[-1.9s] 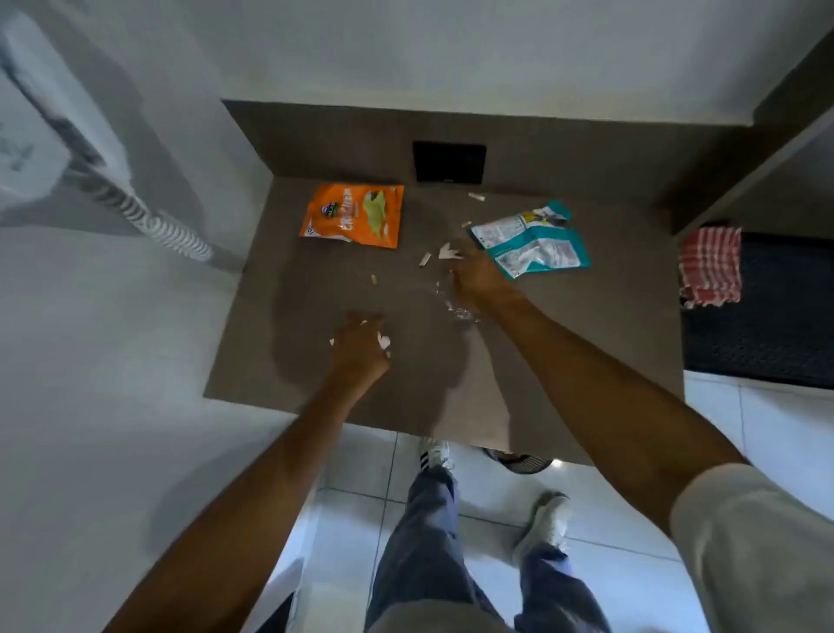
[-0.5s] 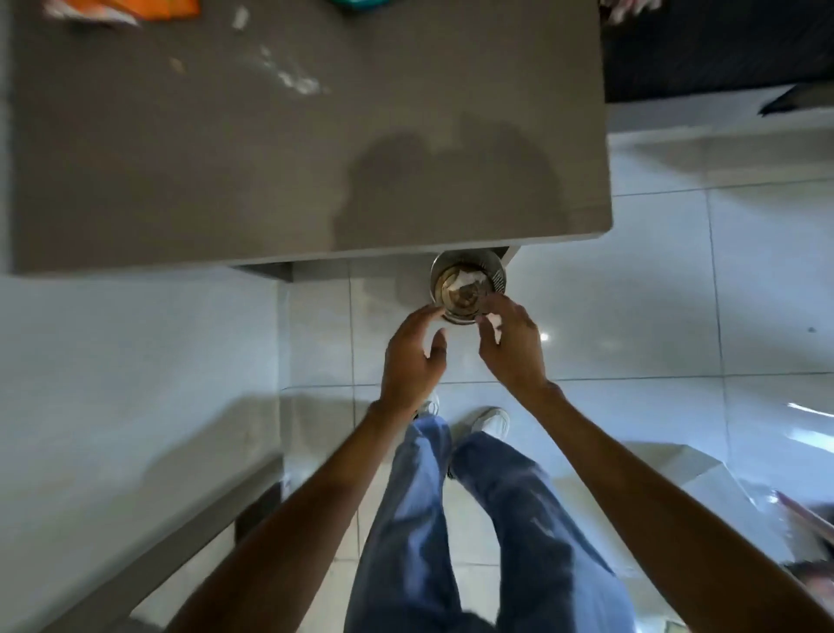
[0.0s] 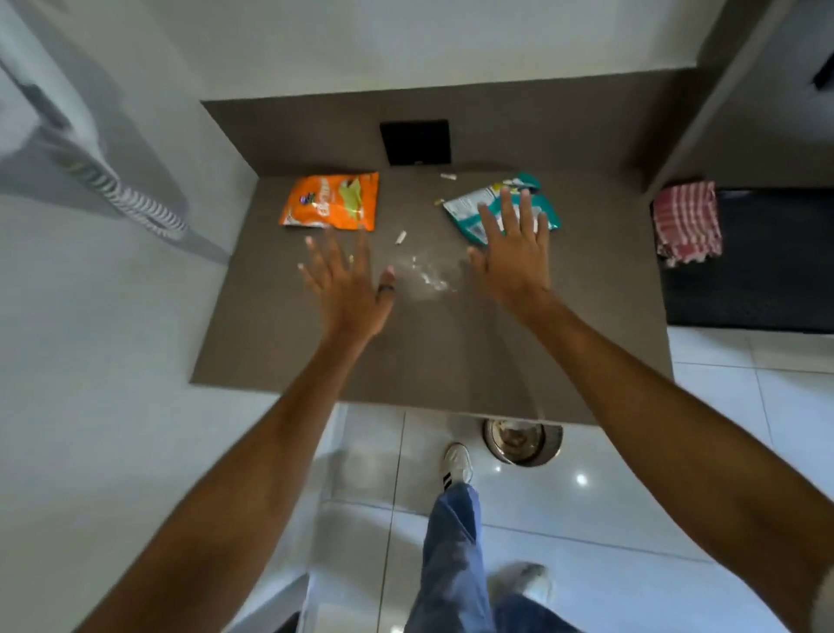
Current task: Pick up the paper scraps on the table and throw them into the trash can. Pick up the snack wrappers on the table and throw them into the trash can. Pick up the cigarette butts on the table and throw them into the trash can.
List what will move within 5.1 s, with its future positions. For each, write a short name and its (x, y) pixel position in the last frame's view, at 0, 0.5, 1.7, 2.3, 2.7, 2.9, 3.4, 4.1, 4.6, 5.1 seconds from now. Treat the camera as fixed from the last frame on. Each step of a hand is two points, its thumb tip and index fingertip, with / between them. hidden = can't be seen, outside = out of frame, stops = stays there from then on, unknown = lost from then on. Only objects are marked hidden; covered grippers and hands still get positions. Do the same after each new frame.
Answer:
orange snack wrapper: (332, 202) (357, 194) (525, 403) (528, 434) stops
teal snack wrapper: (485, 209) (477, 219) (549, 424) (541, 441) (535, 454) stops
white cigarette butt: (400, 238) (400, 238) (400, 238) (400, 238) (400, 238) (400, 238) (399, 236) (472, 377) (526, 483) hidden
white cigarette butt: (448, 176) (448, 176) (448, 176) (448, 176) (448, 176) (448, 176) (457, 193) (471, 219) (554, 472) hidden
left hand: (387, 276)/(357, 234) (351, 205)/(339, 200) (530, 404)/(535, 420) (547, 448)/(553, 435) (420, 319)/(411, 292) (365, 273)/(355, 229) (375, 242)/(387, 225) (409, 247)/(414, 240) (532, 483)/(531, 474) (526, 442)/(526, 435)
right hand: (471, 251)/(485, 208) (498, 223)/(497, 211) (531, 412)/(524, 419) (550, 456)/(544, 434) (494, 315)/(483, 301) (445, 233)/(440, 209) (457, 191)/(451, 194) (473, 222)/(473, 219) (553, 483)/(554, 480) (558, 444)/(555, 446)

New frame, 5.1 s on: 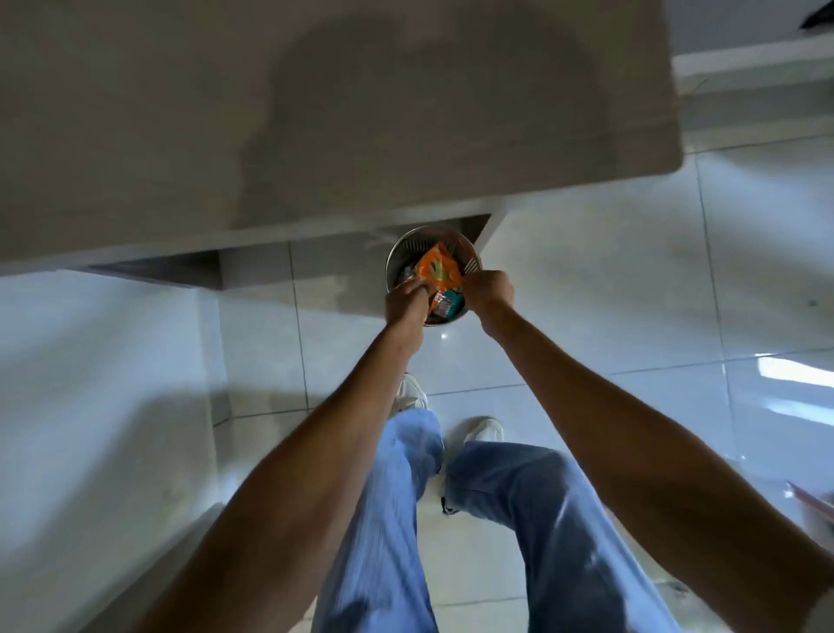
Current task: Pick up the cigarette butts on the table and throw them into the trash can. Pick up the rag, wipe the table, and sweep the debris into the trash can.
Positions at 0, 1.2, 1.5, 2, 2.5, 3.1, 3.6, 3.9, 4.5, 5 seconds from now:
red and white checked rag: hidden outside outside outside outside outside outside outside (125, 109) (139, 376)
round metal trash can: (433, 274) (433, 274) (433, 274) (433, 274) (433, 274) (407, 318) (201, 405) (148, 350) (131, 349) (93, 410)
left hand: (429, 290)/(429, 282) outside outside (318, 32)/outside (416, 313)/(381, 279) (397, 357)/(356, 307) (194, 482)/(187, 451) (138, 464)/(134, 417) (120, 458)/(107, 374) (79, 483)/(71, 429)
right hand: (473, 283)/(471, 288) outside outside (370, 2)/outside (447, 311)/(460, 262) (451, 324)/(457, 283) outside outside (66, 91)/outside (95, 434)/outside

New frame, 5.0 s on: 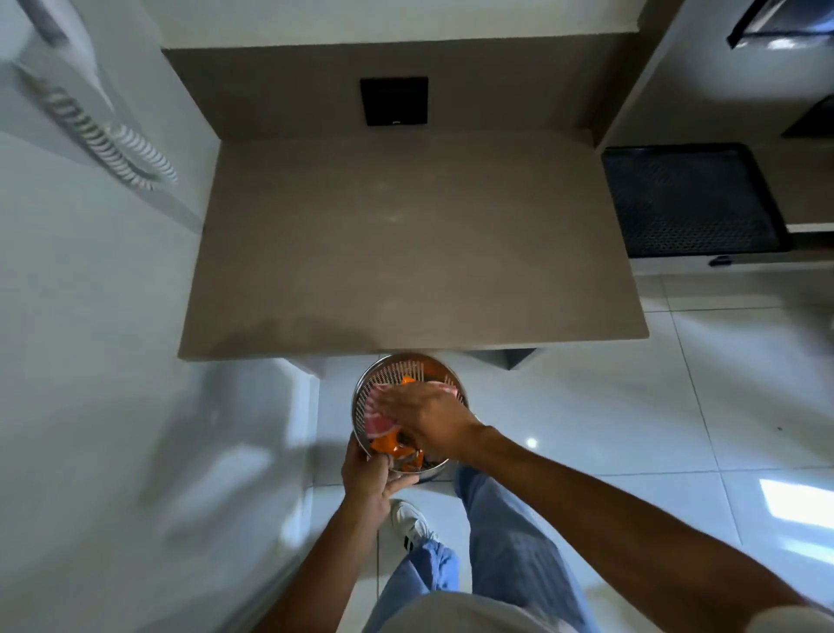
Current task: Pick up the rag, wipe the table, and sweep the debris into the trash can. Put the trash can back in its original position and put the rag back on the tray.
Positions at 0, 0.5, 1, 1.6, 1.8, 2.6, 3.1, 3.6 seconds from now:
red and white checked rag: (383, 412) (427, 207) (340, 267) (494, 281) (567, 264) (578, 293) stops
round metal trash can: (409, 415) (383, 389) (376, 390) (423, 419) (456, 418) (499, 387) (497, 386) (577, 372)
left hand: (400, 448)/(383, 427) (374, 433)/(365, 399) (376, 424)/(354, 402) (412, 474)/(393, 436) (443, 484)/(427, 439) (488, 395)/(483, 389) (481, 396)/(460, 386) (566, 338)/(550, 318)
right hand: (407, 426)/(374, 397) (428, 214)/(430, 194) (352, 273)/(340, 253) (509, 312)/(502, 276) (569, 284)/(584, 249) (514, 390)/(520, 382) (516, 392)/(520, 388) (610, 318)/(616, 296)

